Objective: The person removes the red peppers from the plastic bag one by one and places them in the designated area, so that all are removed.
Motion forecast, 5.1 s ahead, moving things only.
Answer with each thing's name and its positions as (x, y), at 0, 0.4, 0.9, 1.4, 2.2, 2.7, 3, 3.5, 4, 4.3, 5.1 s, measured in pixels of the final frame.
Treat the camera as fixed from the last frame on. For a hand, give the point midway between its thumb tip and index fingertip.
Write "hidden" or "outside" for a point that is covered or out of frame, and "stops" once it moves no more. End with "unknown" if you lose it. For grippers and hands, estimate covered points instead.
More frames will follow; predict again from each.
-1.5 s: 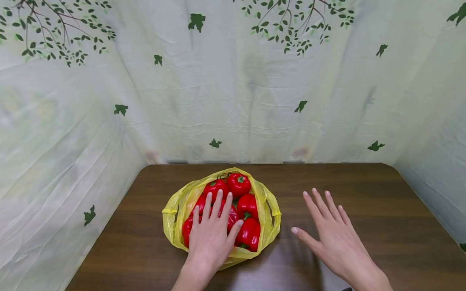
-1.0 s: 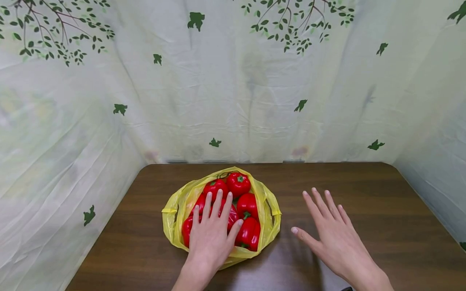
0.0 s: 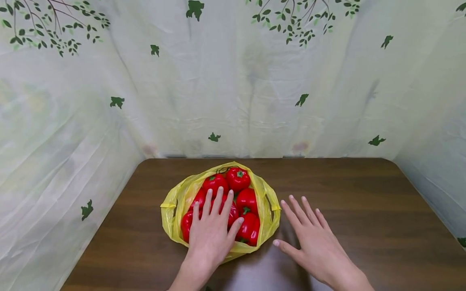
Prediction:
right hand: (269, 221) (262, 221) (252, 218) (245, 218) (242, 218) (242, 218) (241, 218) (239, 217) (235, 225) (238, 229) (241, 233)

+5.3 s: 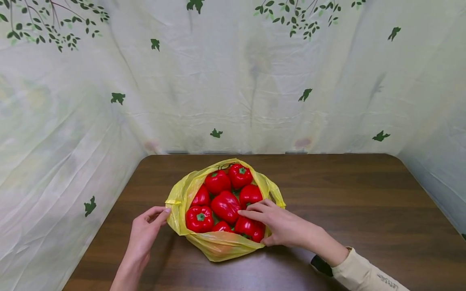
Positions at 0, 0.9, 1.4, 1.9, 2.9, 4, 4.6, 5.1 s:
red bell pepper: (250, 227) (249, 226) (247, 223) (248, 220) (263, 208) (284, 197) (300, 192) (304, 186)
left hand: (165, 207) (164, 207) (164, 205) (163, 204) (168, 189) (165, 189) stops
right hand: (243, 229) (243, 229) (243, 224) (243, 221) (259, 210) (281, 199) (297, 192) (296, 185)

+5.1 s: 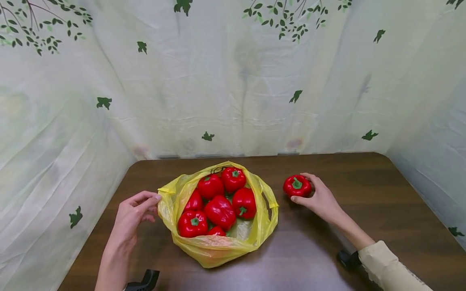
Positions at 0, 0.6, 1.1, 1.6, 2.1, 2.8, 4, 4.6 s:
right hand: (289, 186) (289, 180) (287, 179) (279, 177) (253, 193) (235, 208) (237, 209) (238, 200)

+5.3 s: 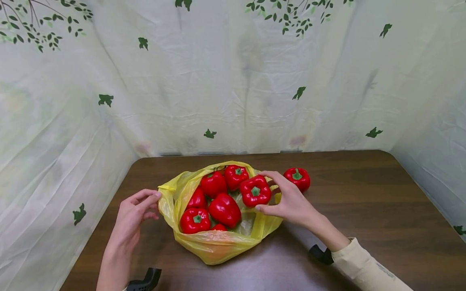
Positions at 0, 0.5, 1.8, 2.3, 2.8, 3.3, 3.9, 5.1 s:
red bell pepper: (256, 192) (270, 189) (324, 190) (331, 184) (329, 181) (322, 179) stops
right hand: (251, 190) (264, 188) (317, 188) (327, 181) (326, 176) (319, 174) (320, 172) (274, 172)

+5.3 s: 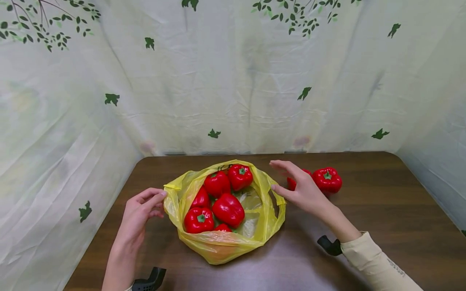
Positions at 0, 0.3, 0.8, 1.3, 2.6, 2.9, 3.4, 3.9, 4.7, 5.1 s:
red bell pepper: (240, 176) (240, 176) (240, 176) (240, 176) (240, 177) (242, 180) (242, 178) (245, 179) (261, 178) (272, 179)
right hand: (265, 175) (250, 177) (236, 175) (233, 175) (234, 176) (235, 179) (235, 178) (235, 179) (251, 180) (265, 179)

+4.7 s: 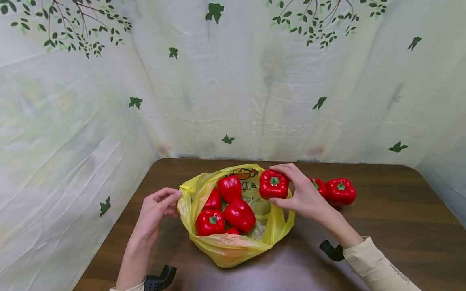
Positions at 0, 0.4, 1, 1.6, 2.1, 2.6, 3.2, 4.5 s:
red bell pepper: (273, 184) (284, 185) (299, 188) (324, 183) (348, 181) (368, 182) (377, 186) (369, 194)
right hand: (263, 185) (277, 185) (292, 190) (320, 183) (345, 181) (364, 181) (375, 185) (366, 192)

